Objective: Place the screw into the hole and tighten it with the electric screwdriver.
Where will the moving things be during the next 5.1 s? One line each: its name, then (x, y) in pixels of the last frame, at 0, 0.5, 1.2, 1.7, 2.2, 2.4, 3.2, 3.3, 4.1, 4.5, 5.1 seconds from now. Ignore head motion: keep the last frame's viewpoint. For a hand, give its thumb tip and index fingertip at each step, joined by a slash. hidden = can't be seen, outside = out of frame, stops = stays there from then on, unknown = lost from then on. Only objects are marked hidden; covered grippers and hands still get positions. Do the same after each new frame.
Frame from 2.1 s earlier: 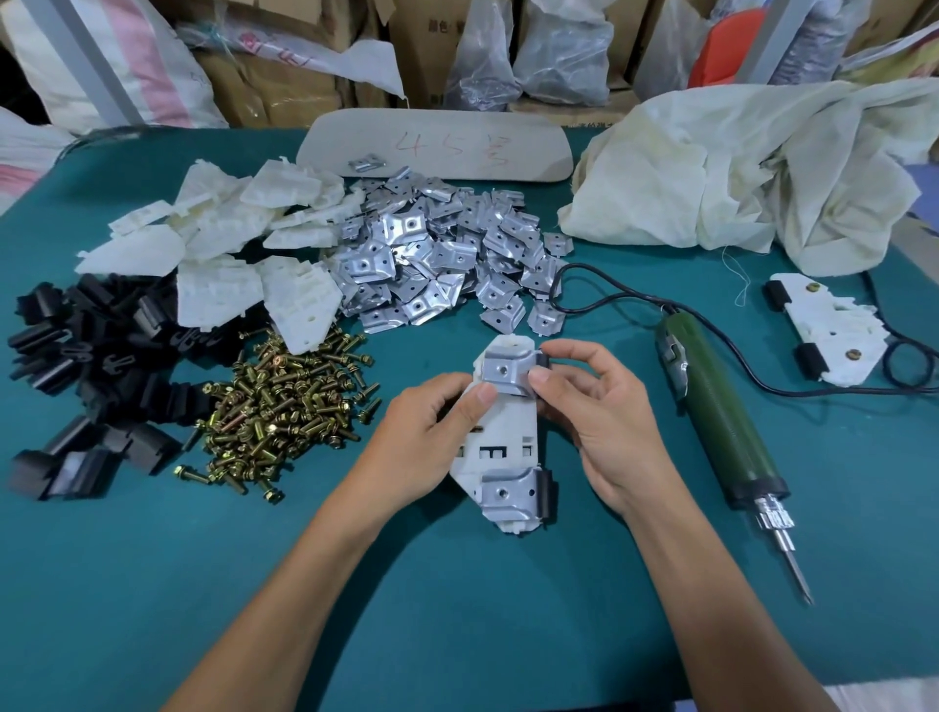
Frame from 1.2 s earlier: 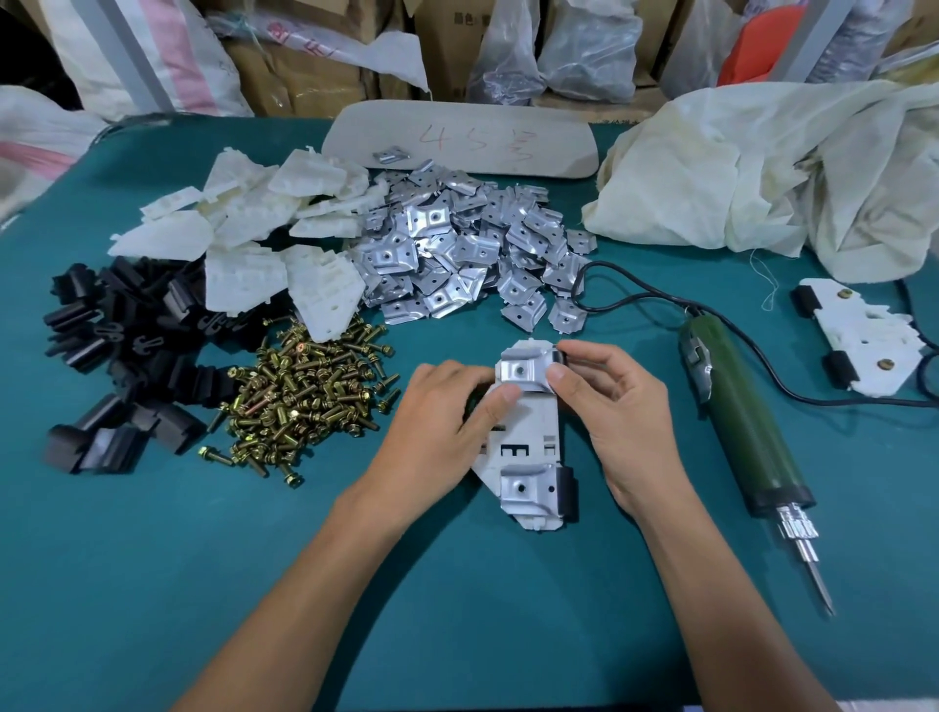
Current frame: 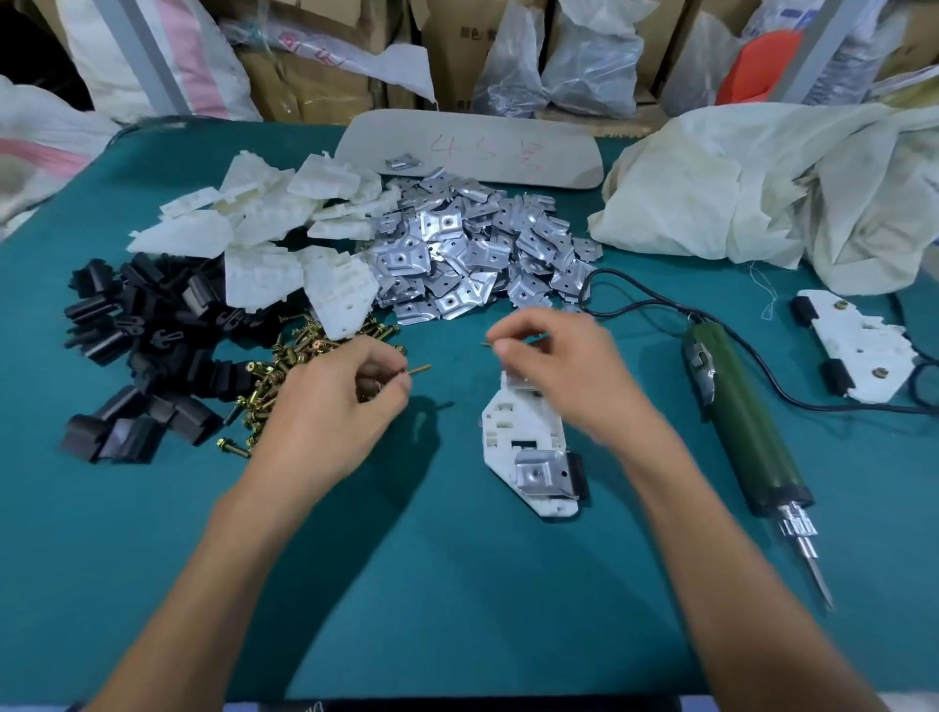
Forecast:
white plastic board with fitted clips and metal sheets: (527, 439) (527, 439) (594, 401) (550, 455) (538, 444) stops
brass screw: (415, 370) (447, 423) hidden hidden (444, 428) (442, 419) (469, 438) (475, 438) (479, 434) (480, 435) (485, 440)
brass screw: (489, 344) (588, 399) (620, 377) (618, 377) (614, 387) (617, 402) (591, 424) stops
left hand: (406, 378)/(404, 375) (441, 424)/(451, 408) (570, 389)/(556, 381) (601, 391)/(550, 417) (427, 443)/(442, 419) (439, 417)/(436, 410) (481, 439)/(501, 440) (490, 445)/(508, 435) (490, 442)/(498, 401) (486, 443)/(497, 408) (510, 375)/(507, 399)
right hand: (498, 344)/(487, 343) (592, 404)/(597, 403) (621, 378)/(632, 371) (624, 373)/(632, 368) (628, 367)/(621, 377) (625, 375)/(620, 390) (589, 431)/(579, 419) (588, 434)/(580, 420) (586, 437)/(583, 425) (578, 438)/(587, 427) (739, 383)/(752, 406)

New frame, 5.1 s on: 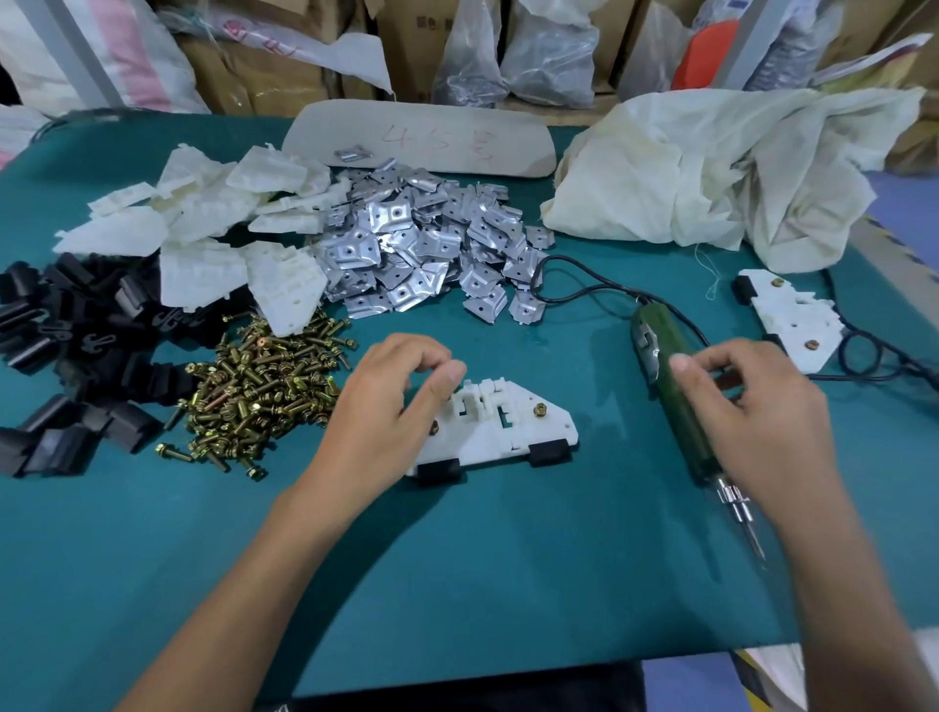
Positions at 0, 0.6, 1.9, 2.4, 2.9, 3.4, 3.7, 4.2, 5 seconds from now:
white plastic board with fitted clips and metal sheets: (490, 429) (496, 423) (496, 424) (493, 424) (493, 424) (494, 423) (494, 422) (494, 424) (445, 408)
brass screw: (433, 427) (433, 425) hidden hidden hidden hidden hidden hidden (483, 423)
green electric screwdriver: (687, 404) (732, 410) (629, 214) (662, 220) (630, 211) (639, 219) (636, 214) (628, 218) (749, 209)
left hand: (455, 362)/(454, 386) (506, 420)/(483, 384) (516, 462)/(489, 369) (516, 461)/(489, 370) (516, 461)/(489, 370) (515, 460)/(488, 368) (516, 456)/(488, 367) (515, 461)/(490, 368) (453, 359)/(377, 382)
right hand: (676, 359)/(690, 380) (698, 414)/(683, 393) (516, 245)/(553, 260) (556, 244)/(561, 255) (516, 255)/(550, 291) (539, 268)/(556, 295) (520, 235)/(551, 277) (519, 255)/(549, 293) (669, 200)/(655, 254)

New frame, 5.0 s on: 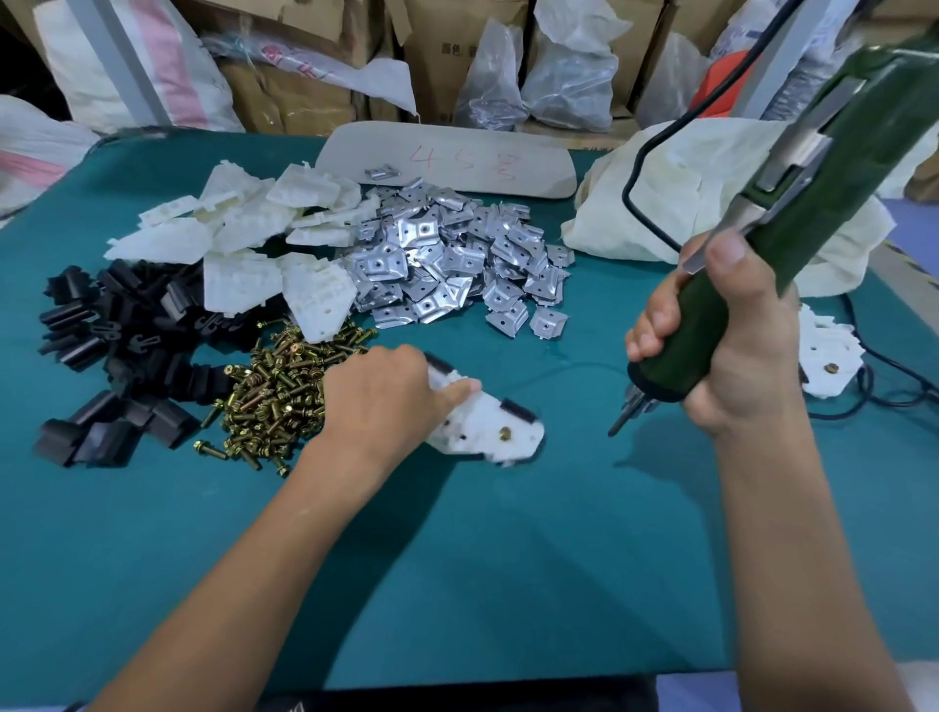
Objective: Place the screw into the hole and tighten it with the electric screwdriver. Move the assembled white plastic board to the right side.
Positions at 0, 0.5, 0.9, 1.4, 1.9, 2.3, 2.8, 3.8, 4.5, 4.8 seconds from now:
white plastic board with fitted clips and metal sheets: (467, 417) (491, 421) (509, 424) (509, 426) (508, 426) (508, 424) (509, 426) (478, 383) (690, 334) (791, 319)
brass screw: (505, 433) (536, 405) (549, 405) (549, 408) (548, 408) (549, 407) (549, 409) (513, 348) (682, 268) (769, 270)
green electric screwdriver: (770, 235) (743, 231) (686, 224) (671, 231) (664, 233) (653, 227) (700, 211) (648, 405) (658, 411) (658, 411)
left hand: (476, 370)/(403, 390) (515, 462)/(490, 378) (547, 467)/(502, 389) (549, 468)/(501, 390) (547, 464)/(501, 390) (547, 460)/(503, 387) (548, 464)/(503, 388) (512, 405)/(485, 363) (493, 396)/(488, 359) (497, 400)/(495, 375)
right hand: (695, 226)/(680, 275) (638, 226)/(639, 270) (577, 238)/(593, 272) (569, 265)/(582, 289) (560, 249)/(583, 284) (546, 247)/(572, 284) (593, 225)/(608, 258) (584, 385)/(581, 361) (678, 329)/(700, 308) (778, 310)/(813, 278)

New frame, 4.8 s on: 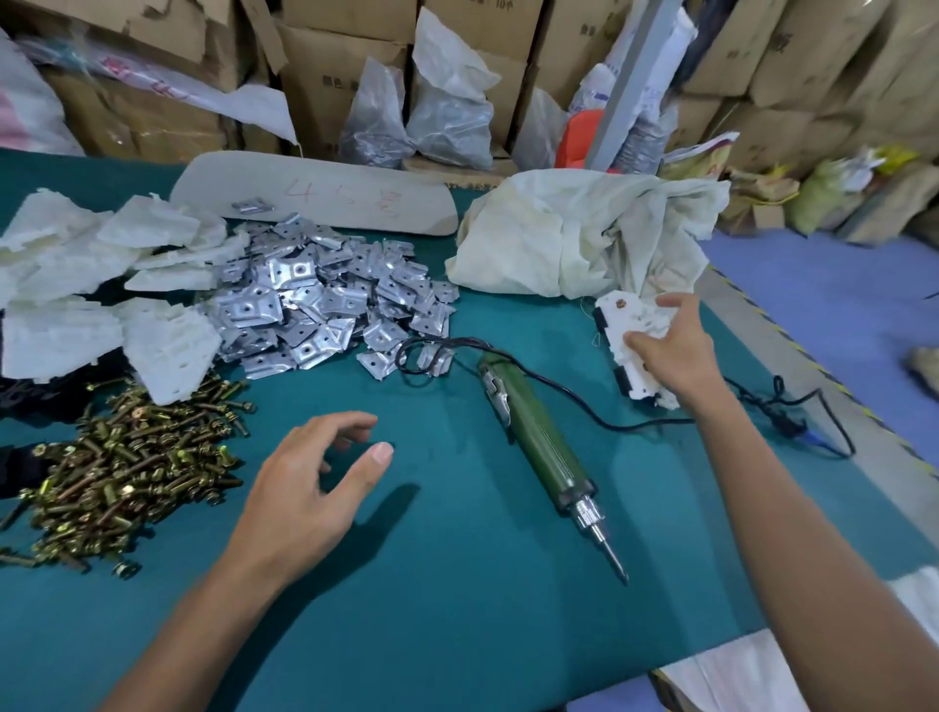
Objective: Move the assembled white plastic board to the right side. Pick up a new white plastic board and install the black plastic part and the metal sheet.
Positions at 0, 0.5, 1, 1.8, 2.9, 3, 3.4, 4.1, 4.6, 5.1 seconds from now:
white plastic board with fitted clips and metal sheets: (641, 345) (641, 349) (616, 352) stops
white plastic board: (167, 346) (167, 346) (167, 346) (167, 341) (369, 438) (389, 461) (379, 489) stops
left hand: (382, 450)/(381, 423) (386, 456)/(384, 440) (363, 423)/(366, 415) (147, 308)/(129, 286) (309, 437)/(305, 404) (337, 479)/(329, 447) (205, 451)/(204, 464) (83, 403)/(61, 380) outside outside
right hand: (632, 337)/(654, 308) (616, 360)/(662, 321) (482, 347)/(490, 336) (393, 404)/(399, 446) (405, 397)/(418, 371) (407, 399)/(440, 366) (369, 439)/(385, 379) (380, 430)/(384, 391) (380, 430)/(379, 400) (381, 428)/(378, 406)

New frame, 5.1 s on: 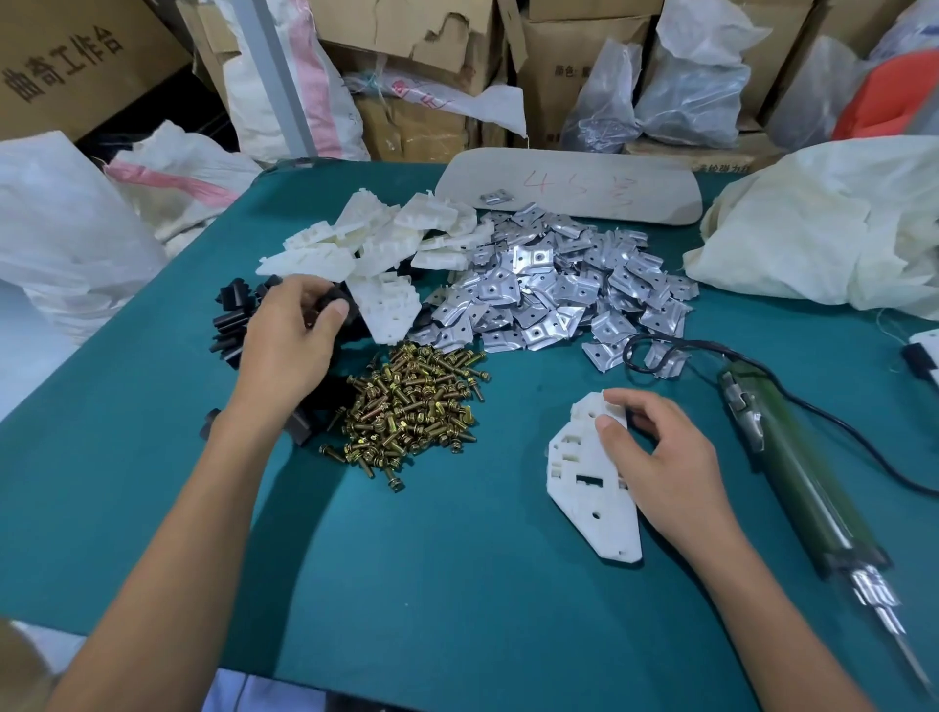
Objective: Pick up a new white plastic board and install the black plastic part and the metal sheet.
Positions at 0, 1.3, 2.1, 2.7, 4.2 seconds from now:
white plastic board: (594, 477) (577, 465) (599, 452) stops
black plastic clip: (332, 304) (666, 393) (640, 400) (625, 396) (626, 397)
black plastic clip: hidden (551, 381) (532, 367) (532, 367) (659, 391)
left hand: (339, 301)/(332, 290) (567, 386)/(551, 349) (610, 401)/(587, 388) (613, 405)/(587, 393) (627, 443)/(578, 404)
right hand: (604, 420)/(603, 397) (659, 381)/(641, 390) (651, 404)/(629, 377) (628, 393)/(642, 374) (673, 392)/(663, 369)

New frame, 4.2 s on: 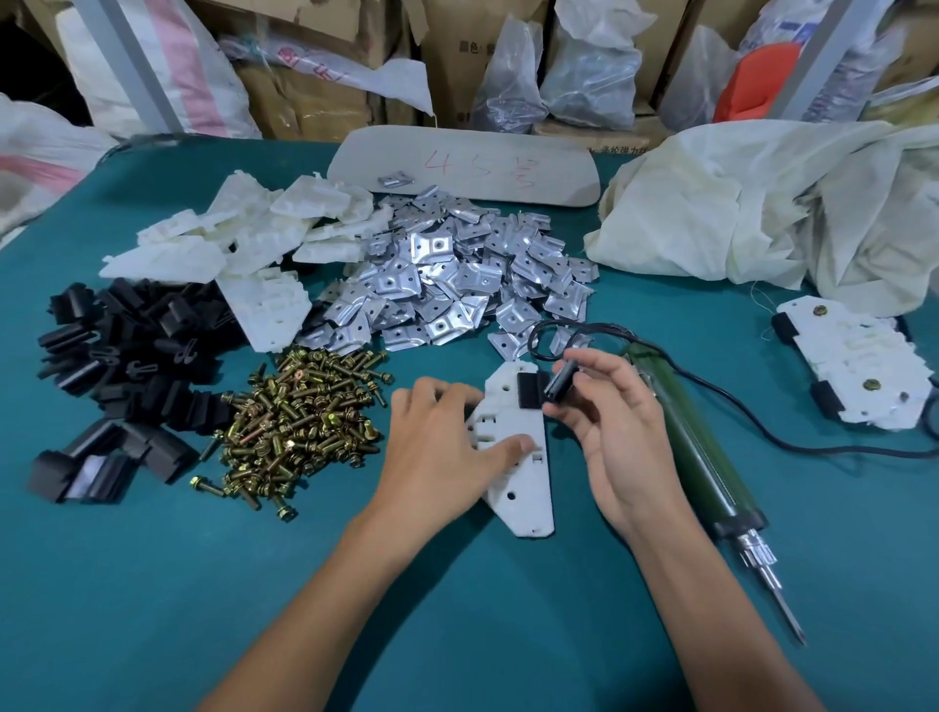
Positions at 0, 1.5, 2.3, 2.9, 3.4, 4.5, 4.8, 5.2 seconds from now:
white plastic board: (514, 449) (460, 391) (492, 454) (487, 448) (489, 449) (487, 450) (483, 453) (480, 454)
black plastic clip: (531, 389) (467, 331) (520, 397) (512, 389) stops
black plastic clip: (560, 382) (499, 436) (518, 495) (524, 491) (525, 491) (523, 493) (519, 500) (516, 501)
silver metal sheet: hidden hidden hidden (404, 282) (392, 286) (471, 389) (487, 393) (485, 391)
left hand: (533, 437)/(486, 399) (456, 361)/(431, 355) (452, 385)/(450, 374) (412, 302)/(397, 258) (401, 282)/(393, 293) (481, 400)/(465, 373) (498, 405)/(481, 380) (495, 406)/(482, 364)
right hand: (576, 380)/(563, 359) (500, 419)/(502, 412) (498, 428)/(516, 416) (507, 418)/(519, 404) (517, 409)/(525, 401) (525, 389)/(514, 370) (530, 392)/(510, 368) (521, 396)/(509, 367)

